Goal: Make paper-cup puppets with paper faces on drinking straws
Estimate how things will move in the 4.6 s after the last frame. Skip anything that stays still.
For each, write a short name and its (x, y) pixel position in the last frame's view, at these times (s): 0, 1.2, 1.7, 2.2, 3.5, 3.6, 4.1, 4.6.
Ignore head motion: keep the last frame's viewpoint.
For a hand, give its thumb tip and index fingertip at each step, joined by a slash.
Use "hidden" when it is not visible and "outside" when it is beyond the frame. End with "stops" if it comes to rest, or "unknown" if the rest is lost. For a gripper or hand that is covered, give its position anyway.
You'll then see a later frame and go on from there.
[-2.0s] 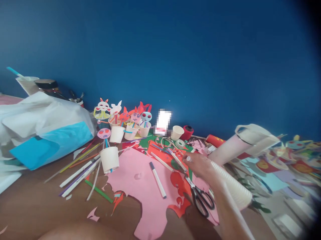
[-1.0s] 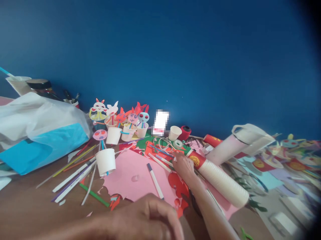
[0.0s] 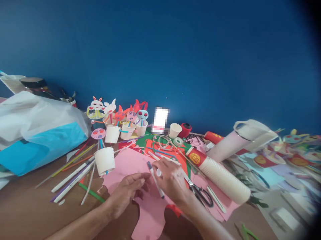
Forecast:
white glue stick: (159, 173) (163, 168) (177, 161) (162, 161) (133, 167) (133, 167) (132, 168) (132, 171)
small pink paper piece: hidden (147, 178) (133, 163) (132, 162) (140, 180) (139, 180) hidden hidden
left hand: (145, 179)/(151, 177) (144, 177)/(149, 183) (134, 166)/(131, 169) (130, 164)/(129, 167) (139, 181)/(139, 181) (138, 180)/(137, 181) (136, 181)/(137, 184) (136, 184)/(139, 185)
right hand: (157, 168)/(153, 168) (154, 169)/(154, 173) (170, 152)/(166, 159) (169, 150)/(166, 159) (143, 176)/(138, 186) (142, 178)/(139, 184) (142, 177)/(133, 188) (145, 171)/(131, 188)

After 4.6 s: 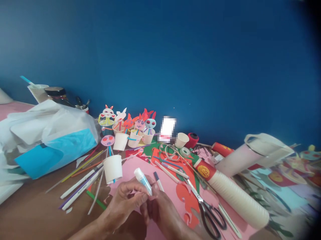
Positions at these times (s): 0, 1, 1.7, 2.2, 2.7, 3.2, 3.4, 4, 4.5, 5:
white glue stick: (143, 181) (137, 174) (147, 187) (146, 194) (168, 158) (167, 163) stops
clear glue stick cap: hidden (154, 175) (154, 183) (151, 192) (162, 156) (161, 160) stops
white marker with dark blue cap: (159, 183) (159, 183) (159, 183) (159, 183) (159, 183) (159, 183) (165, 191) (161, 172) stops
black-handled scissors: (200, 199) (200, 199) (200, 199) (200, 199) (200, 199) (200, 199) (200, 199) (200, 199) (200, 199) (207, 198)
small pink paper piece: hidden hidden (146, 211) (146, 214) (138, 175) (138, 173) (140, 176) (144, 179) (147, 180) (156, 159)
left hand: (147, 196)/(150, 198) (138, 191)/(140, 194) (139, 207)/(142, 213) (142, 210)/(144, 212) (141, 175)/(139, 179) (139, 174)/(134, 175) (140, 176)/(137, 178) (145, 181)/(140, 182) (146, 181)/(143, 181) (155, 161)/(154, 165)
right hand: (155, 182)/(141, 199) (154, 177)/(151, 173) (155, 185)/(151, 180) (153, 194)/(149, 191) (175, 162)/(175, 164) (171, 176)/(171, 181) (164, 187)/(169, 188) (176, 167)/(175, 165) (210, 191)/(208, 193) (217, 217)/(214, 212)

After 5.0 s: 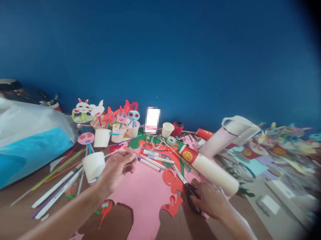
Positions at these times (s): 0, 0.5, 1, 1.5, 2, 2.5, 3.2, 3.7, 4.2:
black-handled scissors: (184, 182) (184, 140) (144, 141) (145, 144) (144, 144) (145, 143) (146, 145) (145, 146) (144, 149)
small pink paper piece: (137, 153) (145, 135) (143, 131) (147, 136) (146, 136) (147, 135) (145, 136) (144, 136) (141, 137)
left hand: (136, 155)/(134, 158) (143, 136)/(144, 139) (142, 133)/(143, 136) (146, 137)/(146, 139) (145, 136)/(146, 139) (146, 136)/(148, 138) (145, 138)/(145, 141) (144, 138)/(144, 140) (141, 138)/(143, 140)
right hand: (198, 195)/(195, 191) (197, 166)/(174, 148) (148, 161)/(145, 151) (148, 163)/(147, 154) (148, 163)/(146, 154) (149, 162)/(146, 153) (147, 164)/(145, 153) (147, 165)/(144, 155) (147, 168)/(145, 160)

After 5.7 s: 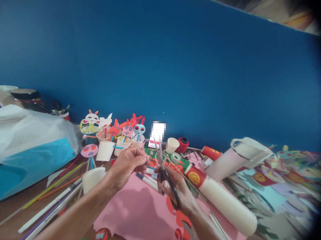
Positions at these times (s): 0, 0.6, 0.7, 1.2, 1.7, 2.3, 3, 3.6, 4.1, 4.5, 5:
black-handled scissors: (162, 167) (158, 170) stops
left hand: (148, 158)/(144, 160) (148, 157)/(148, 157) (149, 158)/(150, 158) (152, 162)/(151, 163) (152, 161)/(152, 163) (152, 160)/(152, 161) (152, 161)/(151, 163) (150, 159)/(150, 162) (151, 159)/(150, 163) (150, 161)/(149, 164) (154, 162)/(152, 164)
right hand: (161, 182)/(156, 175) (156, 187)/(155, 178) (155, 188)/(154, 179) (153, 189)/(154, 181) (153, 189)/(152, 179) (154, 189)/(153, 181) (155, 189)/(153, 179) (155, 189)/(153, 180) (154, 190)/(152, 179) (153, 193)/(152, 180) (156, 189)/(153, 179)

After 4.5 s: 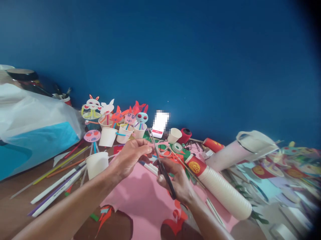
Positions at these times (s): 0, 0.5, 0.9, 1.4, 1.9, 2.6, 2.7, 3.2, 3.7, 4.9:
black-handled scissors: (159, 159) (160, 159) (160, 159) (159, 159) (159, 161) (157, 159) (158, 159) (164, 155) (178, 175) (207, 214)
small pink paper piece: (152, 147) (153, 145) (153, 145) (153, 146) (151, 145) (150, 146) (151, 145) (148, 142) (162, 163) outside
left hand: (153, 148)/(151, 151) (156, 149)/(154, 151) (155, 149)/(153, 150) (155, 148)/(152, 150) (152, 148)/(151, 149) (151, 147)/(150, 148) (150, 147)/(150, 147) (149, 143)/(147, 146) (161, 165)/(162, 166) outside
right hand: (155, 178)/(154, 167) (157, 175)/(154, 165) (156, 176)/(154, 167) (155, 177)/(155, 168) (155, 176)/(154, 170) (155, 177)/(153, 171) (155, 177)/(154, 173) (161, 166)/(160, 157) (177, 190)/(175, 175) (218, 235)/(215, 224)

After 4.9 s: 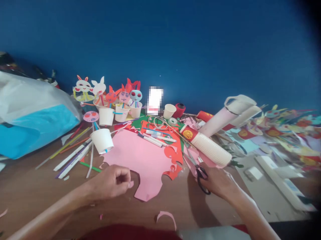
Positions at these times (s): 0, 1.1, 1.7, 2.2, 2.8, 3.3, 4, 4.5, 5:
black-handled scissors: (196, 165) (172, 137) (170, 128) (179, 116) (180, 118) (183, 121) (155, 140) (150, 139) (150, 140)
large pink paper sheet: (139, 156) (141, 151) (157, 150) (163, 132) (154, 122) (149, 115) (114, 78) (134, 103) (134, 113)
paper cup puppet with round pink face: (102, 140) (104, 139) (106, 127) (110, 134) stops
left hand: (133, 182)/(126, 190) (142, 170)/(143, 170) (150, 162)/(152, 156) (150, 142)/(157, 132) (144, 135)/(146, 129) (142, 137)/(139, 135) (120, 116)/(120, 117) (136, 127)/(136, 124) (138, 131)/(139, 127)
right hand: (203, 176)/(201, 171) (172, 143)/(167, 131) (170, 134)/(166, 126) (180, 121)/(176, 116) (174, 126)/(177, 116) (173, 127)/(178, 119) (157, 155)/(152, 140) (153, 154)/(148, 140) (152, 156)/(146, 143)

